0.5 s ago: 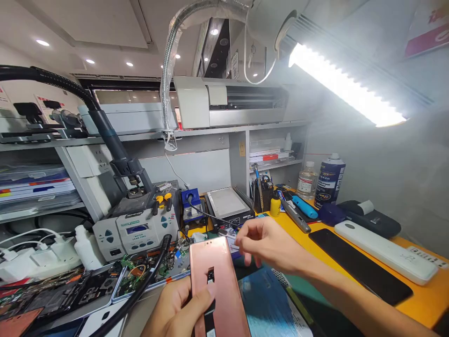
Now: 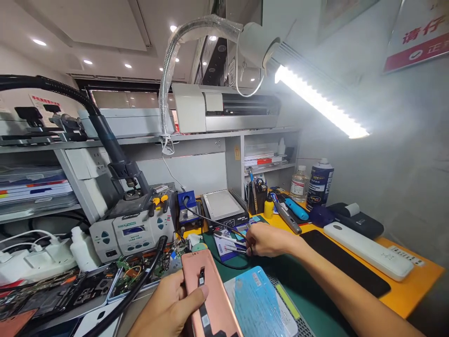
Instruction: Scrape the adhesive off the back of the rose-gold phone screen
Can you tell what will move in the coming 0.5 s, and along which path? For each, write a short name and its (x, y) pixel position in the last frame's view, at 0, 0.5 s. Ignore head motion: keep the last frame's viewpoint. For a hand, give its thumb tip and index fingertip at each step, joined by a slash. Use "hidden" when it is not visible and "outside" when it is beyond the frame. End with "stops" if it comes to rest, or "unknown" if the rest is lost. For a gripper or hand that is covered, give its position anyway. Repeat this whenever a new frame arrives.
rose-gold phone screen: (209, 298) (213, 312)
left hand: (215, 283)/(213, 278) (213, 305)/(193, 324)
right hand: (243, 248)/(243, 246) (245, 210)/(244, 210)

